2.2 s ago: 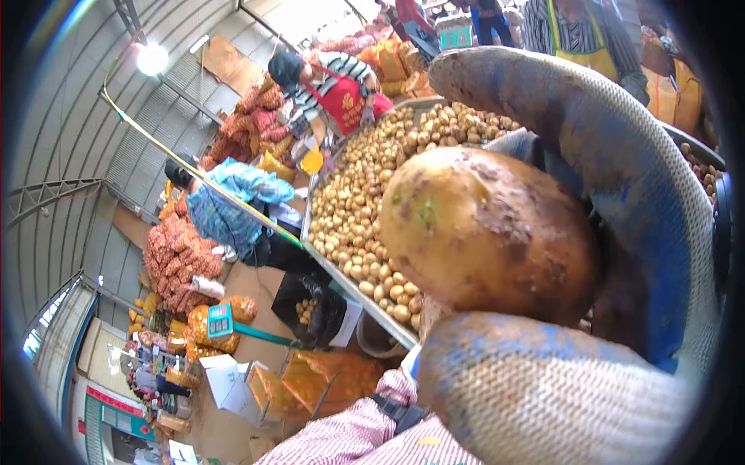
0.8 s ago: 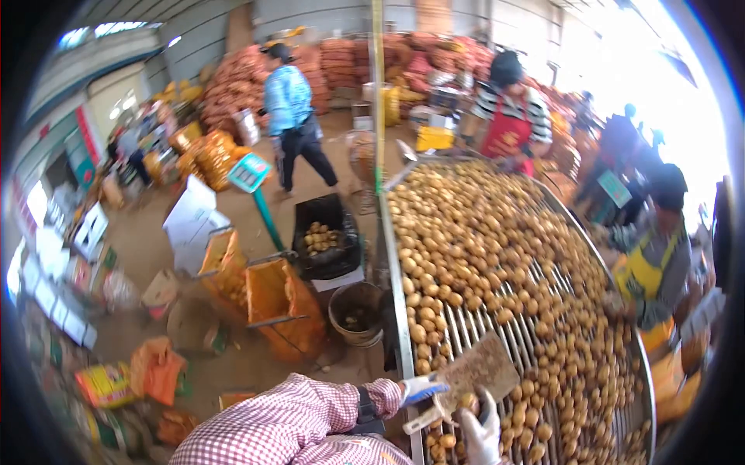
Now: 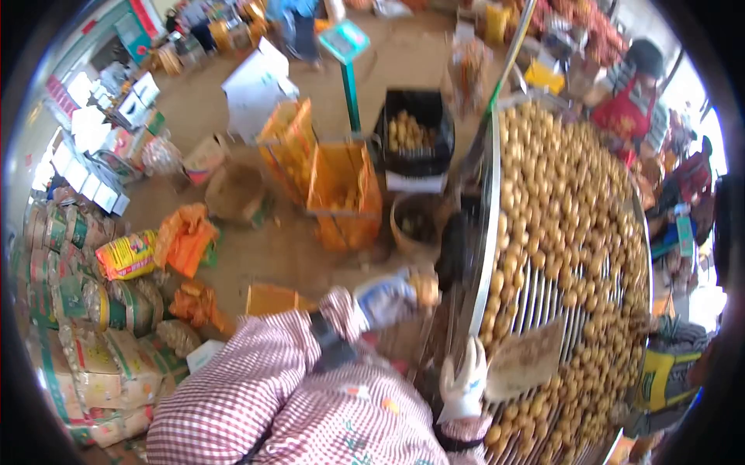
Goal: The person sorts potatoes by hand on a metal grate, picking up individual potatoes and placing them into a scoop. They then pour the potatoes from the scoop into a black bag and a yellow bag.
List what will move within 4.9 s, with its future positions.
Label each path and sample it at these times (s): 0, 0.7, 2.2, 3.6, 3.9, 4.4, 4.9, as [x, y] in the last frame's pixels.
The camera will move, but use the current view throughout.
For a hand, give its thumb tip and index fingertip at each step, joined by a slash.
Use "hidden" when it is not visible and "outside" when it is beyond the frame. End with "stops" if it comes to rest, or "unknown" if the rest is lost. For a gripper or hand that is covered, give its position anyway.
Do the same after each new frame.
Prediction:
potato with a green spot: [424, 288] [358, 259] [317, 215] hidden hidden hidden hidden
left hand: [414, 291]/[431, 272] [360, 269]/[361, 247] [314, 206]/[320, 207] [500, 386]/[488, 381] [497, 374]/[483, 368] [500, 374]/[479, 379] [496, 375]/[478, 378]
right hand: [451, 358]/[471, 337] [448, 368]/[457, 350] [449, 367]/[457, 353] outside outside outside outside

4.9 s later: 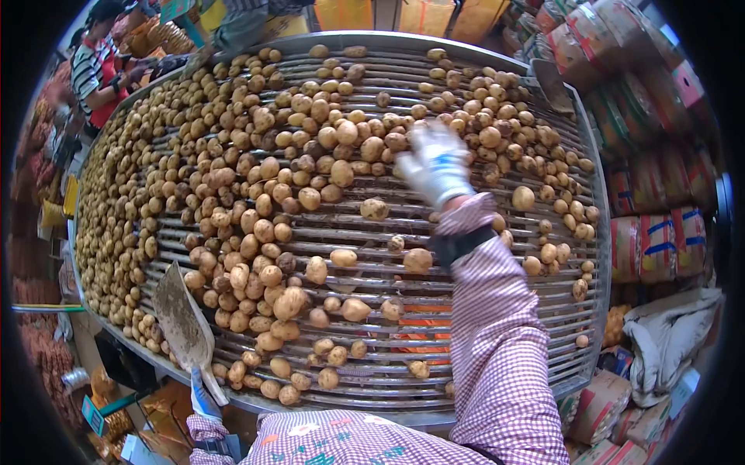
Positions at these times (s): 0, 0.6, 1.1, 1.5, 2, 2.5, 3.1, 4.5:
large oblong muddy potato: hidden hidden hidden hidden [292, 303] [292, 312] [235, 392] [303, 380]
left hand: [192, 369]/[210, 373] [191, 368]/[211, 370] [193, 368]/[209, 368] [192, 366]/[208, 366] [191, 367]/[205, 360] [192, 372]/[206, 364] [202, 381]/[226, 367] [291, 348]/[321, 330]
right hand: [404, 165]/[415, 137] [462, 126]/[484, 112] [310, 176]/[313, 143] [280, 275]/[268, 251] [336, 250]/[339, 221] [277, 322]/[268, 305] [275, 395]/[272, 355] [545, 247]/[557, 238]

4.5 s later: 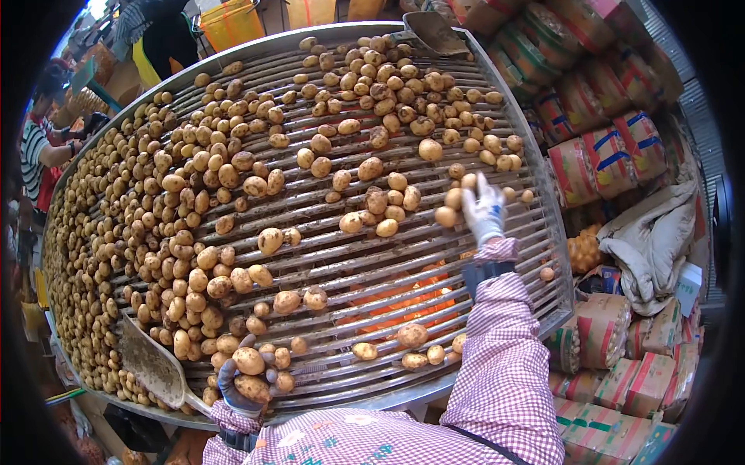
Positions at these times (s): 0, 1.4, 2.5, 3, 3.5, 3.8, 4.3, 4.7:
large oblong muddy potato: [253, 388] [242, 404] [229, 446] [218, 447] outside outside outside hidden
round yellow potato: [248, 360] [217, 379] [197, 433] [185, 441] outside outside outside hidden
large yellow potato: hidden [243, 385] [216, 435] [199, 443] outside outside outside hidden
round speckled potato: hidden [292, 279] [202, 412] [183, 426] hidden hidden hidden hidden
brownish potato: hidden hidden hidden [180, 421] outside outside hidden hidden
left hand: [225, 358]/[249, 336] [197, 374]/[227, 363] [186, 432]/[190, 414] [176, 440]/[177, 426] outside/[167, 456] outside outside outside
right hand: [462, 191]/[475, 178] [291, 288]/[288, 255] [227, 361]/[201, 344] [173, 423]/[168, 400] outside/[160, 454] outside outside outside

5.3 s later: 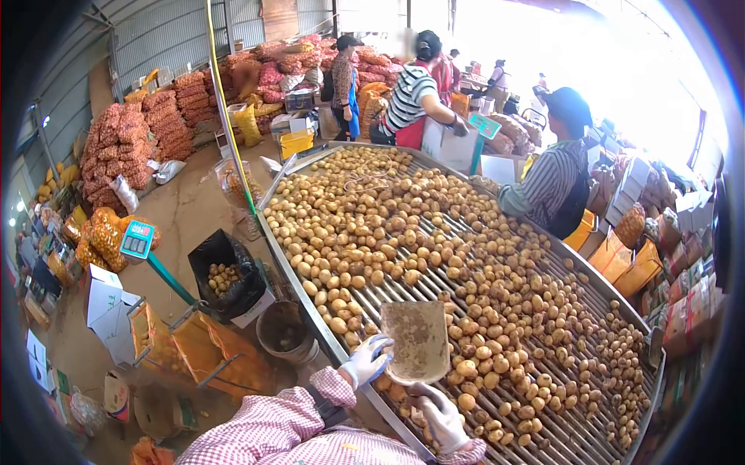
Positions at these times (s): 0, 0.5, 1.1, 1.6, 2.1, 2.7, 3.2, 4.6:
dirty beige scoop: [416, 342] [416, 342] [416, 342] [416, 342] [416, 342] [416, 342] [406, 316] [398, 303]
left hand: [390, 355]/[391, 342] [405, 373]/[404, 356] [404, 372]/[402, 351] [402, 372]/[402, 351] [398, 369]/[387, 348] [419, 382]/[426, 397] [393, 343]/[406, 352] [369, 325]/[373, 336]
right hand: [422, 401]/[416, 390] [515, 421]/[514, 411] [518, 433]/[540, 421] [517, 424]/[544, 410] [515, 427]/[540, 412] [504, 427]/[531, 417] [499, 426]/[515, 422] [501, 422]/[509, 424]

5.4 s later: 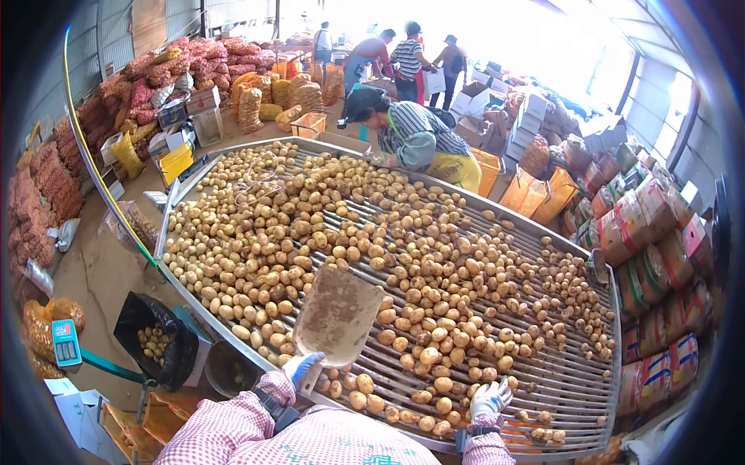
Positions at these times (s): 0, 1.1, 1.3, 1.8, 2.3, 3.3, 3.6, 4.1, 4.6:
dirty beige scoop: [336, 317] [334, 317] [332, 317] [324, 309] [329, 319] [335, 334] [339, 337] [347, 338] [340, 340]
small yellow potato: hidden hidden hidden hidden hidden [436, 375] [436, 375] [443, 371] [468, 399]
left hand: [323, 355]/[328, 356] [322, 354]/[326, 359] [322, 354]/[326, 358] [318, 350]/[320, 352] [334, 365]/[340, 364] [338, 376]/[345, 377] [342, 378]/[347, 377] [345, 377]/[349, 378] [335, 381]/[341, 379]
right hand: [485, 386]/[492, 386] [455, 376]/[468, 374] [441, 375]/[462, 367] [414, 377]/[420, 361] [453, 341]/[461, 320] [441, 362]/[447, 346] [446, 376]/[450, 362] [449, 373]/[441, 359] [467, 387]/[460, 387]

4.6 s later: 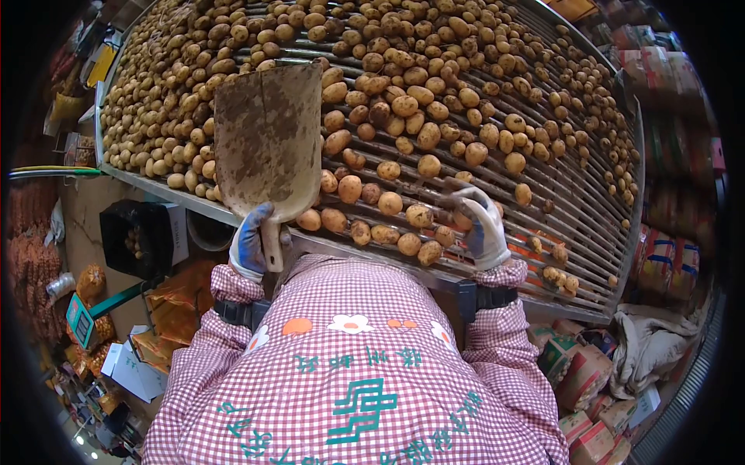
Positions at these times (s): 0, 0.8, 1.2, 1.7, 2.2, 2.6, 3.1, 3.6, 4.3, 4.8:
dirty beige scoop: [269, 144] [285, 166] [224, 156] [236, 155] [237, 154] [228, 151] [230, 151] [235, 150] [246, 151] [246, 152]
small yellow potato: [463, 217] [320, 184] [208, 192] [225, 177] [225, 186] [216, 186] [216, 185] [220, 185] stops
small mud-stained potato: hidden [310, 146] [205, 170] [242, 160] [230, 164] [225, 165] [226, 165] [234, 166] [244, 170] [240, 171]
oval golden potato: hidden hidden [347, 187] [324, 208] [249, 179] [236, 187] [238, 188] [241, 191] stops
small yellow potato: hidden hidden hidden hidden [227, 142] [205, 164] [207, 160] [213, 163] [223, 166] [220, 167]
small round potato: hidden hidden [309, 219] [309, 219] [309, 219] [309, 219] [308, 205] [238, 144] [249, 151] [244, 154]
smooth oval potato: hidden hidden [312, 148] [312, 148] [312, 148] [312, 148] [312, 148] [290, 144] [257, 139] [261, 160]
left hand: [265, 206]/[278, 200] [253, 222]/[265, 214] [213, 209]/[228, 210] [215, 206]/[228, 205] [217, 206]/[231, 203] [212, 205]/[229, 207] [212, 205]/[228, 208] [216, 206]/[232, 205] [221, 214]/[237, 210] [218, 207]/[232, 199]
right hand: [461, 198]/[451, 196] [372, 156]/[374, 126] [344, 199]/[346, 177] [317, 215]/[326, 195] [297, 203]/[305, 173] [305, 222]/[307, 192] [291, 217]/[310, 191] [299, 162]/[308, 128] [304, 77]/[307, 79] [321, 104]/[308, 72]

